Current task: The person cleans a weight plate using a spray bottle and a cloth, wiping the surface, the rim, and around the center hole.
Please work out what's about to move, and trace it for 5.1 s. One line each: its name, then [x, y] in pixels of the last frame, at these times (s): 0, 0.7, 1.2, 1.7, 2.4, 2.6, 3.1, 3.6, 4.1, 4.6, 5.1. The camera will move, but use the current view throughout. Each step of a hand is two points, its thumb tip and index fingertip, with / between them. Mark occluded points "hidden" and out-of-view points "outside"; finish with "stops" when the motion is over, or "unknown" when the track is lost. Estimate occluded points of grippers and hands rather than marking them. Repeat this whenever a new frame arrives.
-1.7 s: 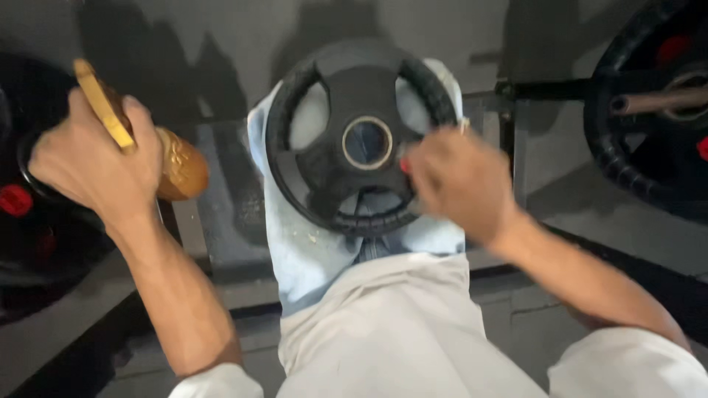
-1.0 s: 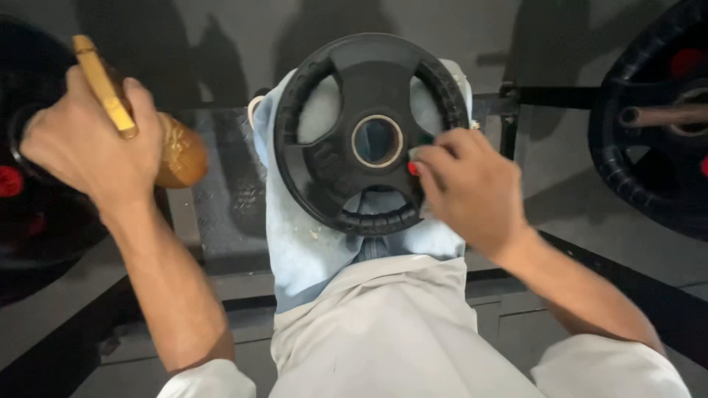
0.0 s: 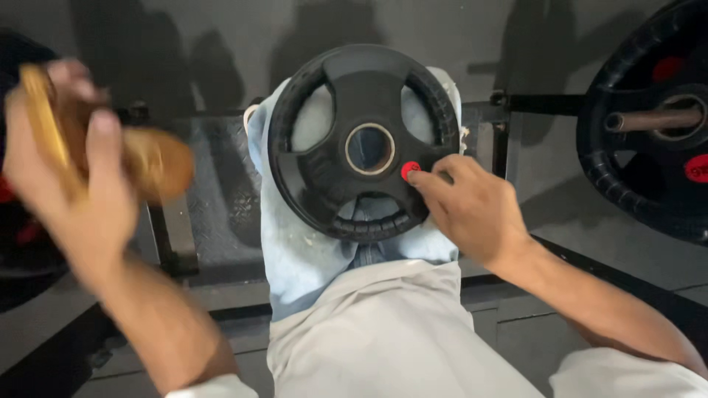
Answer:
amber spray bottle with yellow trigger head: [111, 155] [336, 263] [341, 265] [329, 256] [332, 255] [327, 251] [329, 254] [331, 252] [327, 252] [328, 254] [328, 258]
small grey cloth: [440, 179] [445, 190] [445, 181] [444, 199] [425, 183] [432, 173] [433, 172] [427, 184] [447, 172] [421, 169] [438, 189]
left hand: [108, 111]/[79, 85] [395, 226]/[352, 238] [401, 226]/[363, 234] [384, 222]/[348, 231] [384, 218]/[352, 227] [381, 217]/[350, 226] [385, 220]/[348, 229] [385, 219]/[351, 227] [380, 217]/[345, 228] [381, 218]/[351, 229] [382, 220]/[351, 229]
right hand: [421, 180]/[419, 181] [431, 209]/[411, 167] [427, 199]/[409, 164] [441, 209]/[417, 173] [416, 201]/[407, 172] [429, 188]/[413, 172] [423, 194]/[412, 167] [419, 200]/[408, 175] [439, 165]/[436, 152] [420, 186]/[410, 165] [427, 201]/[413, 175]

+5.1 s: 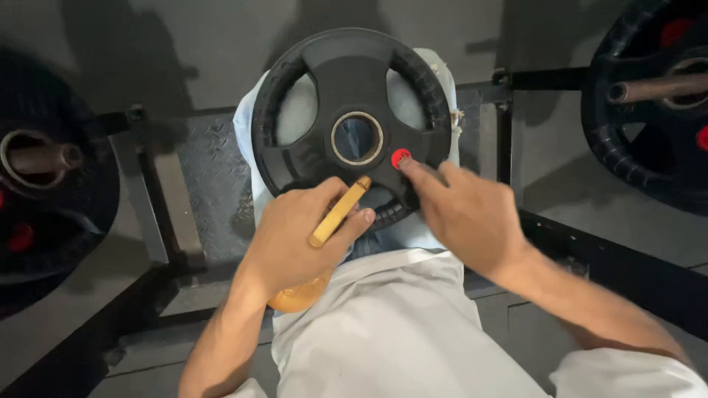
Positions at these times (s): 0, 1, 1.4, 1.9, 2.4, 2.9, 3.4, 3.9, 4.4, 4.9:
amber spray bottle with yellow trigger head: [317, 251] [306, 302] [181, 265] [315, 309] [336, 269] [335, 271] [294, 287] [272, 256] [303, 252] [292, 238]
small grey cloth: [429, 175] [472, 187] [484, 188] [481, 189] [472, 198] [459, 191] [410, 148] [399, 166] [410, 148] [414, 156]
left hand: [371, 210]/[340, 220] [354, 272]/[330, 271] [274, 274]/[255, 284] [357, 284]/[354, 253] [372, 250]/[343, 254] [377, 259]/[363, 241] [328, 271]/[313, 240] [308, 230]/[295, 209] [333, 231]/[321, 212] [348, 273]/[289, 238]
right hand: [419, 188]/[403, 162] [463, 157]/[450, 130] [478, 152]/[464, 126] [473, 161]/[463, 139] [462, 172]/[447, 150] [446, 180]/[429, 155] [403, 167]/[398, 154] [398, 176]/[391, 161] [410, 167]/[399, 164] [412, 162]/[398, 153]

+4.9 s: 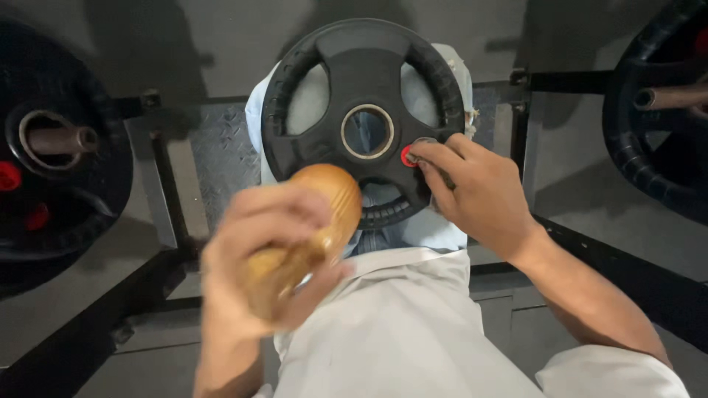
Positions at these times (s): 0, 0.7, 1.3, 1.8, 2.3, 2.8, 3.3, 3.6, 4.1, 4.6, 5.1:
amber spray bottle with yellow trigger head: [301, 238] [288, 292] [286, 260] [264, 243] [245, 249] [263, 244] [300, 245] [313, 247] [327, 243] [302, 245] [298, 242]
small grey cloth: [427, 157] [430, 161] [433, 163] [407, 159] [363, 182] [410, 204] [423, 191] [432, 182] [447, 168] [473, 172] [471, 173]
left hand: [355, 275]/[298, 238] [310, 267]/[332, 239] [324, 246]/[292, 242] [309, 231]/[284, 211] [288, 231]/[268, 211] [308, 226]/[291, 206] [334, 228]/[325, 215] [351, 233]/[337, 217] [355, 231]/[340, 219] [349, 230]/[326, 236] [338, 234]/[327, 238]
right hand: [425, 163]/[411, 154] [427, 163]/[414, 154] [422, 166]/[413, 151] [344, 170]/[319, 162] [393, 181]/[368, 179] [409, 193]/[402, 178] [423, 150]/[415, 152] [406, 149]/[425, 167] [431, 159]/[436, 158] [455, 150]/[454, 150] [453, 151]/[452, 151]

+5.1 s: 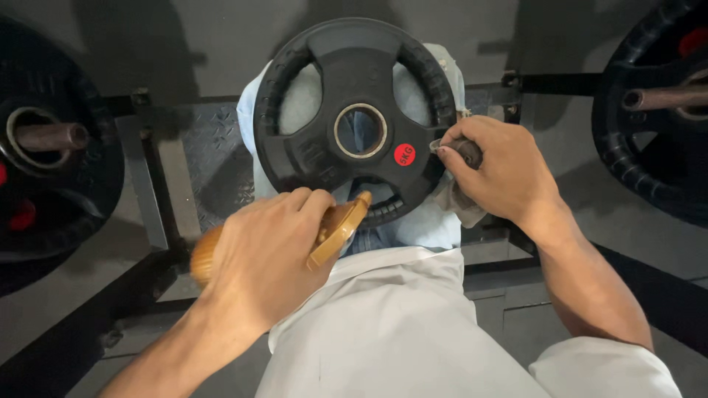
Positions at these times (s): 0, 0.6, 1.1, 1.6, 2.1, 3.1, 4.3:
amber spray bottle with yellow trigger head: [290, 240] [293, 239] [292, 239] [311, 218] [312, 211] [318, 215] [303, 242]
small grey cloth: [462, 171] [455, 170] [441, 151] [387, 168] hidden hidden [447, 145]
left hand: [330, 231]/[319, 236] [334, 227]/[321, 227] [323, 231]/[317, 231] [338, 229]/[321, 200] [345, 217]/[325, 195] [348, 218]/[327, 195] [329, 244]/[317, 229]
right hand: [445, 149]/[444, 150] [436, 149]/[435, 149] [422, 142]/[424, 138] [397, 173]/[393, 173] [410, 146]/[414, 155] [404, 160]/[418, 162] [421, 124]/[426, 112]

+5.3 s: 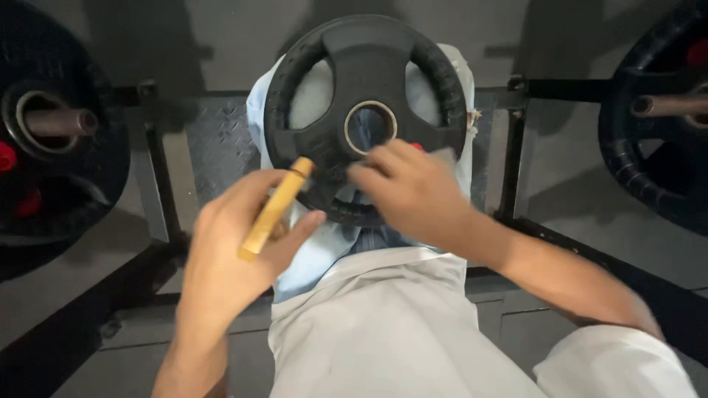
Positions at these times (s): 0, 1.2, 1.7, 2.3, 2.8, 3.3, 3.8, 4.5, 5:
amber spray bottle with yellow trigger head: [271, 221] [198, 228] [188, 228] [192, 233] [216, 222] [227, 222] [247, 208] [268, 161] [242, 170]
small grey cloth: [440, 164] hidden hidden hidden hidden [318, 58] [436, 119] [419, 118] [436, 79]
left hand: [322, 216]/[297, 186] [243, 209]/[224, 186] [233, 207]/[213, 183] [239, 209]/[221, 186] [260, 204]/[244, 188] [267, 206]/[252, 186] [299, 189]/[286, 195] [320, 164]/[288, 144] [307, 169]/[269, 160]
right hand: [362, 172]/[357, 170] [223, 89]/[242, 84] [247, 18]/[268, 16] [264, 17]/[286, 12] [311, 134]/[328, 135] [307, 75]/[330, 64] [426, 96]/[421, 90] [401, 89]/[394, 68] [423, 47]/[417, 21]

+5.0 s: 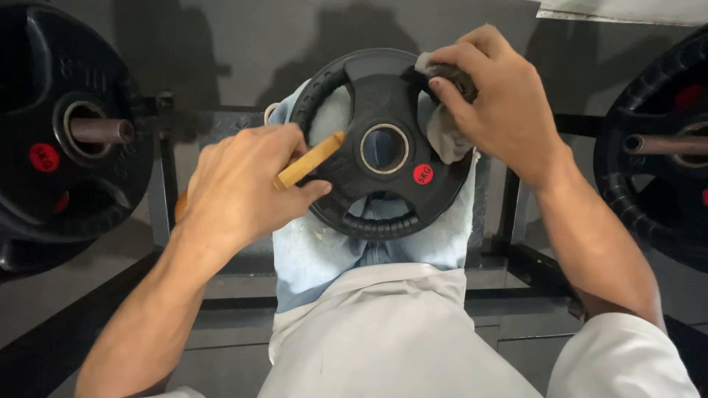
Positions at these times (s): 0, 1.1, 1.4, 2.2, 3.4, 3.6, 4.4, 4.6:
amber spray bottle with yellow trigger head: [265, 182] [257, 194] [267, 186] [267, 190] [243, 190] [247, 185] [187, 195] [180, 192]
small grey cloth: [448, 111] [379, 111] hidden hidden hidden hidden hidden hidden
left hand: [325, 185]/[291, 175] [307, 195]/[265, 191] [315, 188]/[271, 188] [315, 193]/[264, 195] [294, 186]/[264, 180] [297, 180]/[266, 171] [239, 173]/[212, 160] [228, 171]/[203, 162]
right hand: [438, 82]/[434, 59] [382, 113]/[372, 111] [398, 129]/[372, 123] [411, 186]/[406, 191] [355, 207]/[346, 203] [361, 223]/[348, 232] [306, 151]/[292, 140] [311, 188]/[309, 186]

